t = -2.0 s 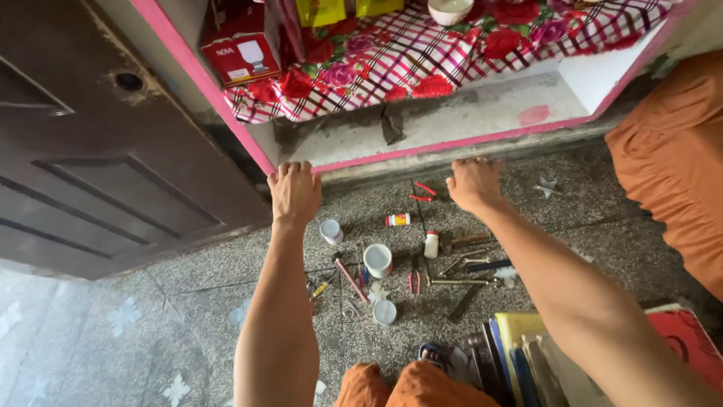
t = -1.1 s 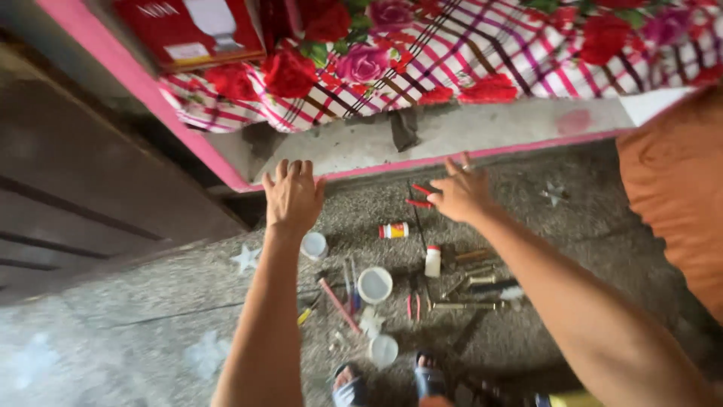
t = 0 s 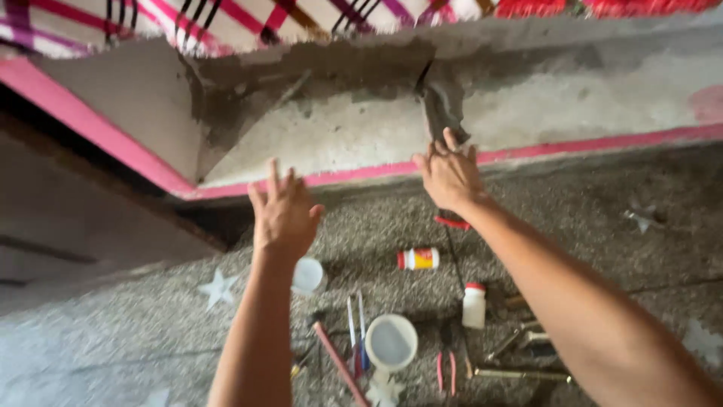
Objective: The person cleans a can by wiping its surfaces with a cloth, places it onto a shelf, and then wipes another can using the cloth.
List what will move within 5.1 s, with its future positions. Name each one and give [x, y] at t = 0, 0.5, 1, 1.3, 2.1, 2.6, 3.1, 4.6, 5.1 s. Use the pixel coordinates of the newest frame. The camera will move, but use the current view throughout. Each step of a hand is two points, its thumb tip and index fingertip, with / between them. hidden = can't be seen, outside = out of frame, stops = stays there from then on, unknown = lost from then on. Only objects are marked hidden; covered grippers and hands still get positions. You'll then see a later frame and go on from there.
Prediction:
grey-brown cloth: [443, 113] [403, 205] [457, 344] [452, 397] [416, 386] outside outside hidden hidden
large white and red Meiji formula can: [391, 343] [391, 343] [391, 343] [391, 343] [389, 338] [394, 363] outside hidden hidden
left hand: [318, 207]/[299, 178] [349, 255]/[345, 230] [337, 327]/[335, 298] [356, 314]/[339, 302] [377, 312]/[368, 313] [372, 340]/[363, 314] outside/[329, 357] unknown
right hand: [420, 154]/[433, 145] [414, 217]/[423, 206] [482, 286]/[480, 279] [425, 321]/[449, 326] [408, 332]/[418, 335] [423, 350]/[432, 353] [562, 395]/[579, 366] unknown

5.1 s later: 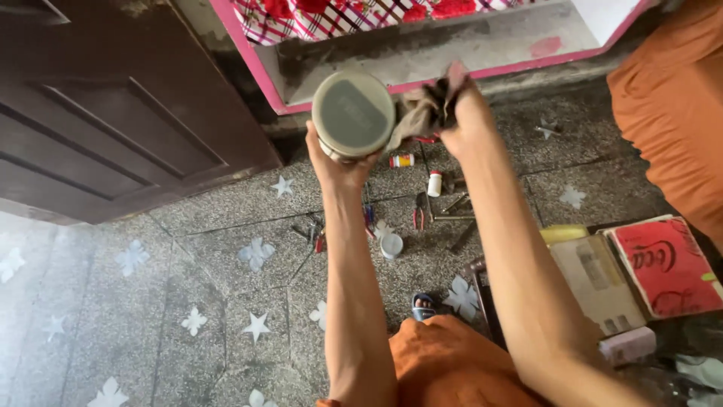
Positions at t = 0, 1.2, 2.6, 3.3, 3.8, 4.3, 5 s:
grey-brown cloth: [425, 109] [365, 108] [356, 102] [358, 111] [335, 120] [386, 109] [328, 73]
large white and red Meiji formula can: [352, 116] [346, 111] [333, 113] [340, 117] [347, 111] [347, 122] [328, 107]
left hand: [306, 130]/[335, 112] [307, 113]/[341, 99] [301, 108]/[332, 114] [313, 111]/[344, 105] [312, 107]/[345, 95] [315, 109]/[348, 101] [303, 99]/[336, 91]
right hand: [452, 74]/[435, 81] [368, 99]/[375, 70] [361, 112]/[350, 88] [358, 117]/[346, 105] [337, 118]/[319, 105] [386, 114]/[380, 99] [335, 94]/[317, 60]

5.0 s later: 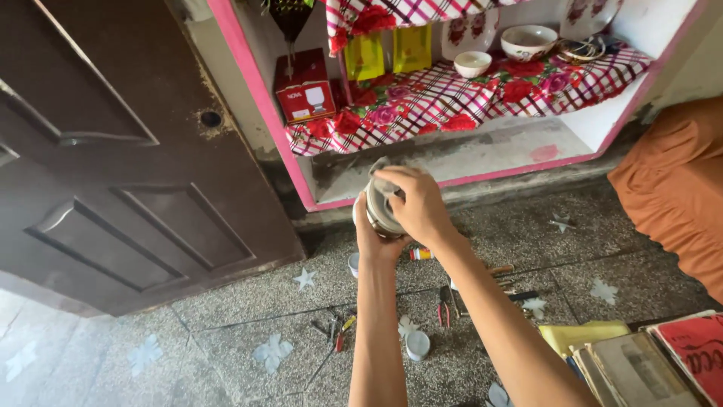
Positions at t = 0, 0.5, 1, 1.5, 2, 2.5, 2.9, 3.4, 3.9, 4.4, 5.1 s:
grey-brown cloth: [386, 181] [420, 187] [378, 215] [425, 193] [403, 191] [422, 217] [442, 189] [456, 176] [486, 174] [495, 161] [444, 174]
large white and red Meiji formula can: [381, 206] [394, 203] [390, 199] [390, 201] [398, 218] [391, 209] [402, 203] [417, 185] [431, 184] [432, 178] [413, 199]
left hand: [359, 199]/[385, 191] [360, 198]/[382, 197] [356, 201]/[384, 191] [354, 199]/[381, 193] [372, 204]/[399, 200] [354, 205]/[382, 197] [361, 195]/[387, 196] [371, 178]/[389, 180] [414, 201]/[384, 178] [439, 225]/[384, 169] [410, 199]/[391, 202]
right hand: [391, 197]/[378, 172] [424, 184]/[421, 173] [377, 214]/[365, 203] [425, 199]/[421, 187] [397, 195]/[393, 180] [423, 216]/[417, 204] [442, 188]/[445, 171] [456, 167]/[434, 168] [482, 169]/[468, 176] [494, 159]/[473, 166] [440, 192]/[450, 155]

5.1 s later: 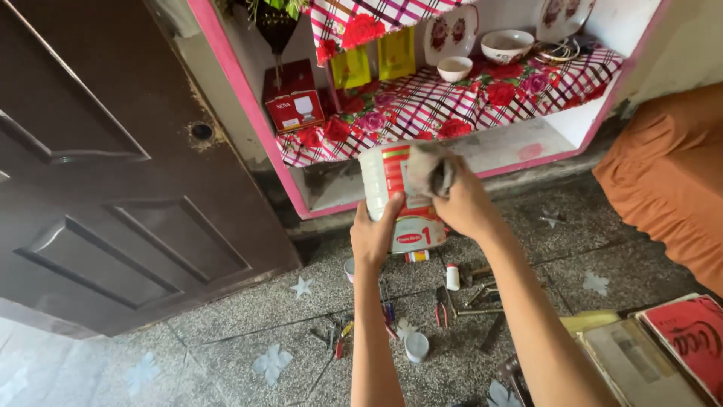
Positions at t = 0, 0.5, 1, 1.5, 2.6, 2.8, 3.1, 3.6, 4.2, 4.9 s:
grey-brown cloth: [429, 172] [416, 171] [482, 159] [469, 174] [429, 140] [374, 195] [434, 143] [365, 223] [436, 154] [415, 146]
large white and red Meiji formula can: [401, 198] [399, 186] [438, 171] [435, 167] [405, 168] [401, 159] [406, 173] [402, 162] [404, 174] [390, 175]
left hand: [398, 197]/[381, 202] [403, 194]/[378, 196] [383, 200]/[386, 178] [373, 186]/[390, 179] [352, 187]/[373, 178] [338, 189]/[364, 174] [350, 187]/[371, 179] [340, 189]/[376, 178] [344, 198]/[390, 187] [334, 204]/[383, 184]
right hand: [427, 190]/[434, 153] [407, 178]/[436, 139] [485, 153]/[459, 162] [458, 173]/[470, 158] [433, 167]/[426, 158] [392, 212]/[378, 190] [447, 151]/[428, 133] [380, 227]/[364, 215] [449, 162]/[433, 143] [435, 150]/[417, 137]

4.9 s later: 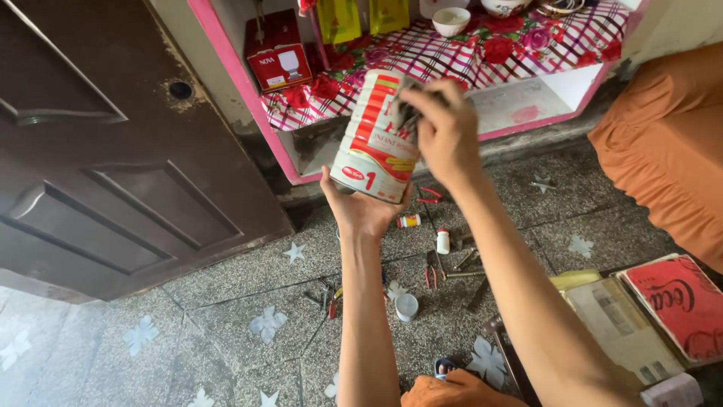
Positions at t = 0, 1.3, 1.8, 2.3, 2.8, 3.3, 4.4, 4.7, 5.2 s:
grey-brown cloth: [407, 104] [471, 83] [458, 55] [411, 105] [412, 89] [397, 144] [387, 109] [419, 70] [434, 62]
large white and red Meiji formula can: [381, 137] [405, 127] [406, 113] [394, 108] [389, 105] [378, 112] [355, 110] [371, 107] [383, 104]
left hand: [322, 168]/[373, 147] [339, 147]/[384, 134] [354, 151]/[370, 142] [336, 147]/[377, 137] [330, 146]/[370, 135] [324, 158]/[372, 156] [301, 163]/[366, 139] [317, 159]/[383, 132] [339, 137]/[334, 127]
right hand: [428, 109]/[409, 94] [463, 91]/[462, 70] [456, 70]/[456, 53] [411, 132]/[413, 85] [430, 104]/[420, 82] [408, 143]/[392, 129] [398, 93]/[382, 78] [415, 58]/[422, 28] [428, 52]/[440, 56]

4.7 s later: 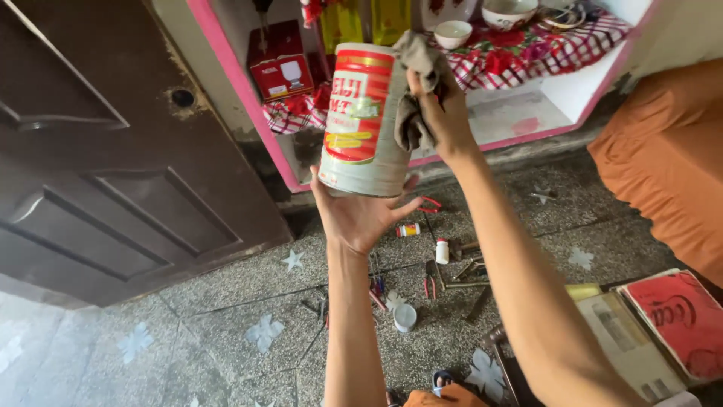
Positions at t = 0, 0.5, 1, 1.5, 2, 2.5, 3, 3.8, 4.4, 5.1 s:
grey-brown cloth: [416, 85] [431, 77] [396, 89] [381, 134] [383, 138] [375, 135] [360, 195] [358, 197] [381, 119] [373, 132]
large white and red Meiji formula can: [367, 120] [380, 117] [372, 127] [371, 133] [375, 141] [355, 142] [377, 123] [354, 126] [358, 141] [339, 133]
left hand: [312, 171]/[379, 145] [336, 150]/[331, 139] [319, 151]/[347, 141] [313, 160]/[355, 146] [311, 170]/[358, 162] [292, 176]/[349, 162] [310, 165]/[359, 141] [297, 176]/[337, 146] [308, 180]/[365, 154] [308, 176]/[364, 155]
right hand: [412, 74]/[420, 44] [425, 67]/[437, 72] [403, 98]/[390, 76] [405, 144]/[379, 123] [386, 157]/[379, 136] [386, 141]/[369, 128] [373, 195]/[356, 184] [374, 200]/[353, 183] [382, 122]/[373, 107] [377, 129]/[363, 118]

